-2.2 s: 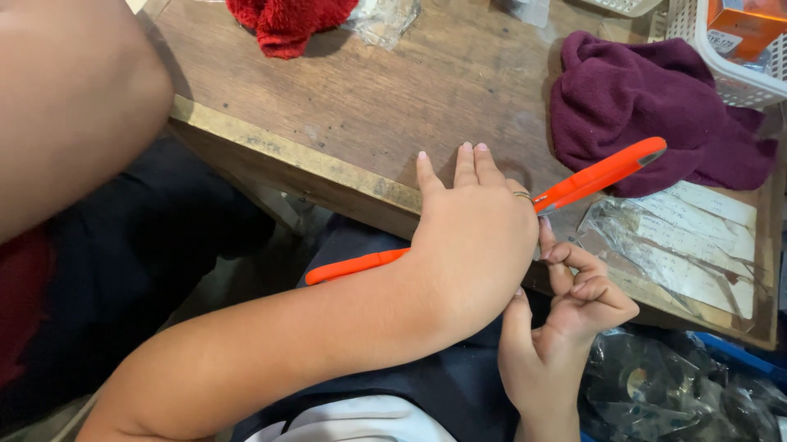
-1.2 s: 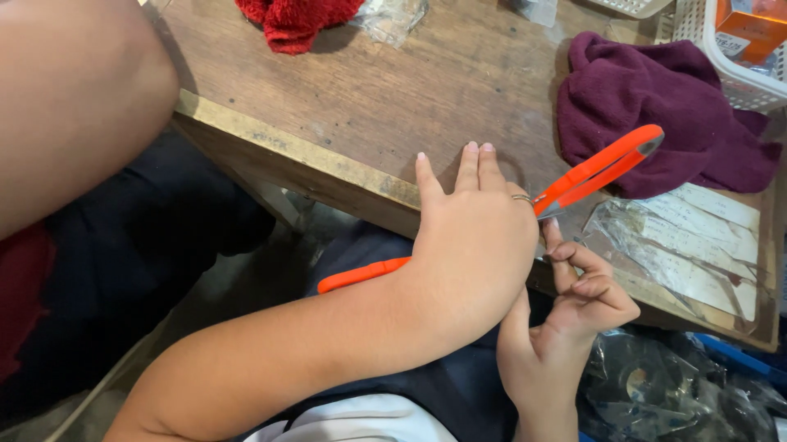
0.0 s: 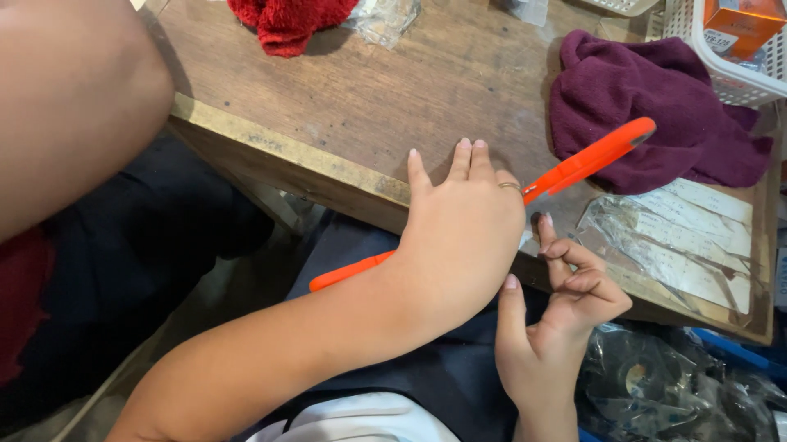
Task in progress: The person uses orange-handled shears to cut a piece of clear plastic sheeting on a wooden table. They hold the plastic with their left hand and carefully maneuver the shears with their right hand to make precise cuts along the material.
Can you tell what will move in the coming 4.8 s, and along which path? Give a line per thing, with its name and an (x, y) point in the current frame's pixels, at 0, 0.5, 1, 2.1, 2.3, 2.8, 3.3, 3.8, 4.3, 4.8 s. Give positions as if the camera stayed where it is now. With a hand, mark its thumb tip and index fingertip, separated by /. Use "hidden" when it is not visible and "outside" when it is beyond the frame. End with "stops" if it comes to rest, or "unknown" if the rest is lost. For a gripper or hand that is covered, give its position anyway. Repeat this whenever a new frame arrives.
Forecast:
orange-handled scissors: (529, 195) (537, 200) (534, 202) (536, 204) (533, 198) (527, 184) (528, 223) (528, 216) (525, 232) (512, 191)
left hand: (502, 236)/(491, 186) (518, 221)/(496, 192) (516, 222)/(496, 195) (526, 225)/(496, 194) (510, 221)/(493, 192) (491, 218)/(490, 184) (514, 236)/(506, 193) (518, 226)/(509, 192) (524, 243)/(510, 213) (513, 216)/(503, 188)
right hand: (513, 284)/(566, 289) (501, 285)/(558, 288) (499, 286)/(556, 288) (486, 287)/(543, 281) (489, 287)/(542, 282) (467, 290)/(495, 277) (469, 291)/(497, 268) (476, 293)/(502, 278) (485, 298)/(506, 283) (491, 302)/(510, 291)

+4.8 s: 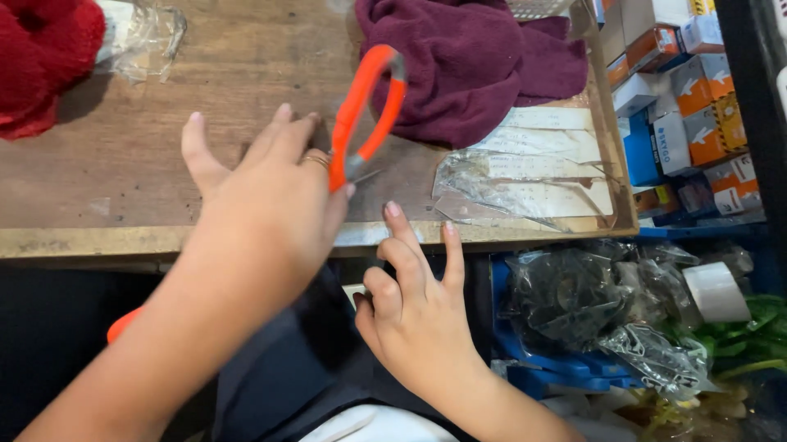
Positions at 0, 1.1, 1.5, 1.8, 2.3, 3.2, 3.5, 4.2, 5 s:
orange-handled scissors: (339, 176) (359, 204) (363, 210) (361, 211) (333, 190) (357, 209) (357, 214) (350, 243) (364, 298)
left hand: (348, 201)/(333, 175) (364, 217)/(347, 197) (368, 222)/(348, 203) (363, 222)/(343, 204) (345, 207)/(323, 183) (355, 215)/(334, 208) (359, 226)/(341, 215) (375, 264)/(386, 268) (390, 314)/(400, 301)
right hand: (370, 290)/(370, 277) (367, 287)/(371, 272) (365, 289)/(370, 271) (364, 291)/(370, 272) (357, 303)/(382, 285) (363, 303)/(389, 284) (371, 311)/(403, 277) (481, 232)/(523, 204) (475, 261)/(520, 205)

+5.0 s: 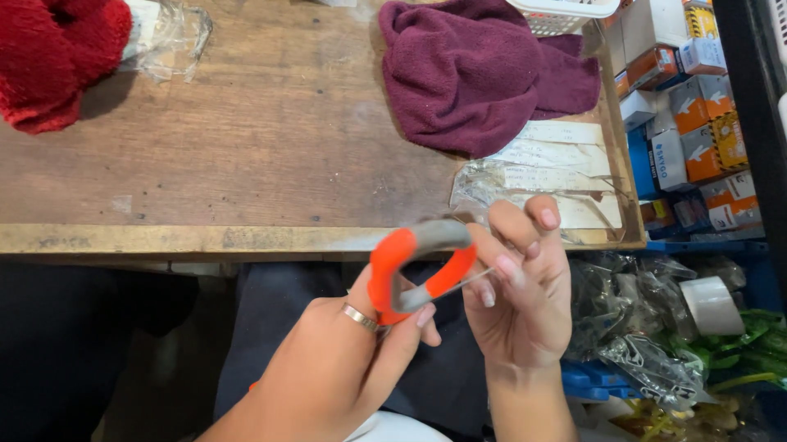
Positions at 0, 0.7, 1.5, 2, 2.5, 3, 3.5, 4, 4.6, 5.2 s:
orange-handled scissors: (390, 309) (394, 265) (447, 226) (439, 216) (445, 224) (446, 222) (473, 217) stops
left hand: (416, 326)/(427, 313) (403, 271)/(388, 247) (448, 241)/(437, 216) (445, 235)/(438, 205) (450, 240)/(443, 210) (457, 236)/(447, 211) (494, 229)/(471, 187) (480, 232)/(472, 180) (482, 229)/(476, 183) (477, 223)/(466, 196)
right hand: (502, 275)/(548, 220) (482, 226)/(617, 238) (488, 234)/(565, 234) stops

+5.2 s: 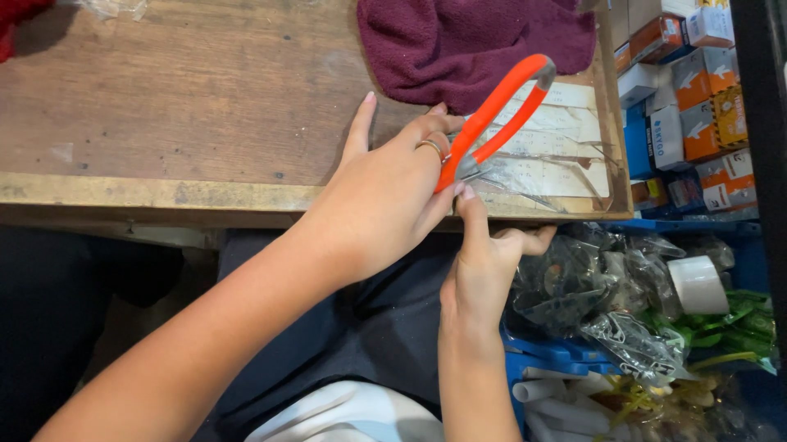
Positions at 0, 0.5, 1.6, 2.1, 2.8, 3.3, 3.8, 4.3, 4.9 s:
right hand: (468, 199)/(550, 206) (473, 201)/(546, 194) (467, 192)/(440, 162) (465, 191)/(439, 162) (464, 192)/(438, 165) (464, 190)/(440, 163) (467, 193)/(444, 163) (472, 191)/(447, 164) (469, 198)/(449, 170)

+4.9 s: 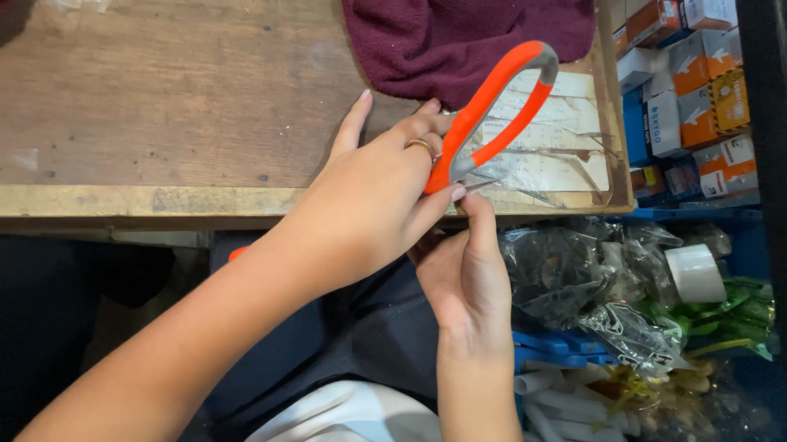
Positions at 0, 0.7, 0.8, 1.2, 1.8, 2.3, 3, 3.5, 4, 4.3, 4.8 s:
orange-handled scissors: (439, 180) (438, 183) (434, 175) (439, 180) (431, 175) (421, 184) (418, 184) (421, 177) (420, 190) stops
left hand: (453, 192)/(439, 163) (451, 195)/(443, 162) (447, 189)/(440, 159) (449, 191)/(442, 156) (444, 188)/(440, 156) (431, 205)/(412, 198) (428, 201)/(416, 181) stops
right hand: (464, 194)/(443, 164) (461, 196)/(445, 166) (464, 191)/(446, 166) (465, 192)/(444, 165) (467, 191)/(442, 170) (464, 198)/(449, 187) (460, 199)/(446, 193) (466, 198)/(442, 186) stops

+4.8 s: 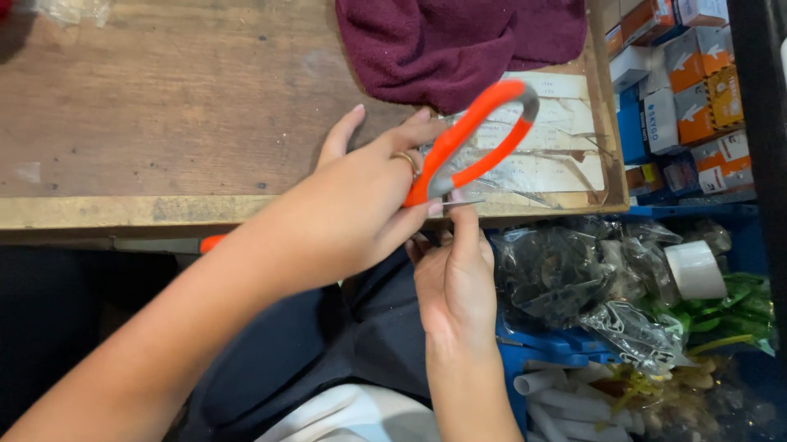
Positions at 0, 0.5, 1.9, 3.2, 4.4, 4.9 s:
right hand: (459, 205)/(440, 193) (461, 202)/(442, 192) (460, 209)/(534, 209) stops

